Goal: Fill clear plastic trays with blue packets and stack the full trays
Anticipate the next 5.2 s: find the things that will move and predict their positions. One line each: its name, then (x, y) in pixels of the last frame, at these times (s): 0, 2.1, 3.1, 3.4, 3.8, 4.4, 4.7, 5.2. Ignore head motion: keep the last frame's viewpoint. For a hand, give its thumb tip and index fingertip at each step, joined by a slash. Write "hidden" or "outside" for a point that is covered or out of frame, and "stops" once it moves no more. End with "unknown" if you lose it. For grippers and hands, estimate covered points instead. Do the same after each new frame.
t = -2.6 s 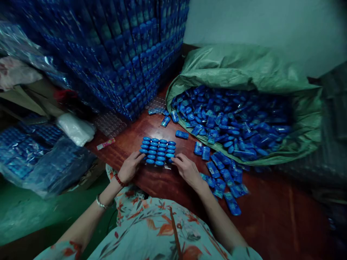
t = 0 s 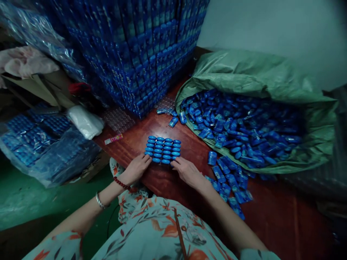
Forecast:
clear tray filled with blue packets: (163, 151) hidden outside outside hidden hidden hidden hidden
clear plastic tray: hidden hidden hidden (114, 118) (159, 145) (177, 165) (188, 172) (192, 179)

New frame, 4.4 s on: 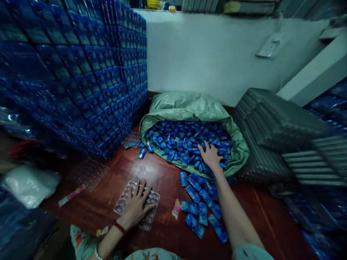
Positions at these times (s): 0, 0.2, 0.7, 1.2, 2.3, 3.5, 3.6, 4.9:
clear plastic tray: (137, 205) (149, 209) (140, 223) stops
left hand: (153, 203)/(153, 186) (165, 211)/(163, 191) (162, 148)/(161, 139) (160, 163)/(163, 157) (173, 121)/(172, 121) (134, 187)/(132, 172) (133, 201)/(126, 185) (133, 187)/(133, 178)
right hand: (200, 145)/(205, 141) (183, 143)/(188, 139) (164, 163)/(164, 156) (176, 166)/(178, 159) (188, 124)/(191, 125) (163, 191)/(162, 177) (166, 185)/(165, 174) (159, 197)/(157, 194)

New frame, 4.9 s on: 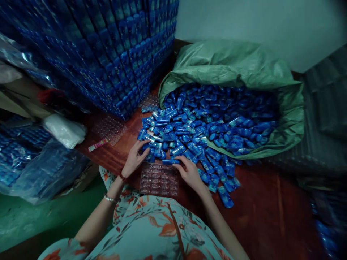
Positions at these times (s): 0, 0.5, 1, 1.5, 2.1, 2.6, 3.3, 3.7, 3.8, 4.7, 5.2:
blue packet: (145, 147) (150, 169) (150, 162) (152, 164) (156, 167) stops
blue packet: (170, 162) (163, 166) (161, 164) (162, 165) stops
blue packet: hidden hidden hidden hidden (141, 151) (133, 163) (155, 173) stops
blue packet: hidden hidden hidden hidden hidden (178, 165) (164, 173) stops
blue packet: hidden hidden hidden hidden hidden hidden hidden hidden (146, 153) (155, 177) (156, 175)
blue packet: hidden hidden hidden hidden hidden hidden hidden (160, 152) (159, 152) (166, 180) (164, 175)
left hand: (150, 149)/(151, 141) (153, 173)/(151, 160) (146, 164)/(152, 160) (151, 168)/(156, 167) (147, 153)/(143, 142) (134, 165)/(136, 159) (155, 178)/(160, 175) (150, 158)/(149, 150) (153, 154)/(150, 143) (149, 181)/(157, 175) (152, 182)/(159, 178)
right hand: (175, 162)/(173, 158) (174, 169)/(166, 164) (169, 168)/(166, 164) (162, 166)/(159, 164) (161, 153)/(152, 152) (183, 167)/(181, 158) (167, 176)/(161, 173) (171, 164)/(164, 160) (167, 156)/(161, 157) (172, 184)/(166, 178) (166, 179)/(162, 178)

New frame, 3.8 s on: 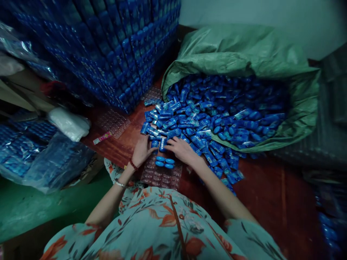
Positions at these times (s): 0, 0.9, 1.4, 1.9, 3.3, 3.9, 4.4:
blue packet: (151, 145) (161, 167) (161, 166) (160, 158) stops
blue packet: (163, 144) (171, 170) (169, 165) (170, 159) stops
blue packet: hidden (156, 136) (156, 136) (156, 136) (156, 136) (155, 134) (138, 165)
blue packet: hidden hidden hidden hidden (187, 149) (183, 146) (173, 171)
left hand: (157, 147)/(153, 136) (154, 173)/(161, 167) (157, 174)/(163, 170) (162, 149)/(162, 148) (156, 170)/(163, 165) (158, 135)/(152, 130) (135, 169)/(134, 165)
right hand: (171, 149)/(165, 150) (176, 176)/(170, 170) (170, 171)/(166, 170) (185, 161)/(177, 156) (166, 172)/(162, 169) (182, 148)/(186, 141) (176, 176)/(174, 169)

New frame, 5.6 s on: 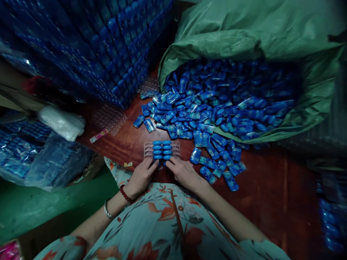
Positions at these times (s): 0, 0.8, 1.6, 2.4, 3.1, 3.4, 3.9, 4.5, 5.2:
blue packet: hidden (150, 122) (156, 166) stops
blue packet: hidden (171, 129) (168, 167) stops
blue packet: hidden hidden hidden hidden (163, 119) (147, 129) (131, 138) (131, 139) (139, 138)
blue packet: hidden hidden hidden hidden (187, 135) (188, 135) (183, 135) (191, 146) (185, 143)
left hand: (154, 168)/(161, 161) (156, 126)/(150, 117) (152, 169)/(159, 165) (148, 152)/(153, 145) (160, 127)/(163, 127) (147, 132)/(151, 125) (133, 134)/(134, 134) (133, 144)/(132, 135) (138, 138)/(137, 132)
right hand: (173, 166)/(166, 166) (170, 132)/(173, 126) (175, 170)/(169, 166) (191, 149)/(185, 146) (213, 133)/(208, 130) (193, 138)/(197, 128) (189, 137)/(184, 133) (193, 146)/(190, 141) (188, 145)/(186, 136)

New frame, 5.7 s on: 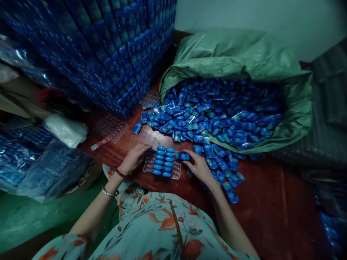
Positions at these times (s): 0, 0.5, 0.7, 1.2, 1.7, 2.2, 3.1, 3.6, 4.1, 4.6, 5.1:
blue packet: (137, 129) (137, 129) (137, 129) (137, 129) (141, 125) (134, 154) (149, 153) stops
blue packet: hidden hidden hidden hidden (187, 158) (186, 158) (177, 157) stops
blue packet: hidden hidden hidden hidden hidden hidden hidden hidden (193, 151) (182, 161) (176, 157)
blue packet: hidden hidden hidden hidden hidden hidden hidden (177, 136) (178, 136) (179, 135) (165, 132)
left hand: (147, 152)/(152, 146) (148, 149)/(154, 147) (150, 148)/(154, 149) (151, 151)/(157, 147) (143, 130)/(141, 122) (134, 155)/(129, 148) (145, 155)/(152, 152) (145, 155)/(152, 151) (179, 138)/(181, 131) (180, 135)/(182, 129) (166, 133)/(165, 132)
right hand: (184, 159)/(182, 150) (182, 153)/(184, 152) (181, 150)/(180, 150) (177, 153)/(178, 150) (194, 161)/(194, 155) (183, 163)/(186, 156) (178, 158)/(174, 159) (184, 157)/(182, 149) (190, 155)/(194, 145) (185, 163)/(180, 158) (176, 160)/(172, 158)

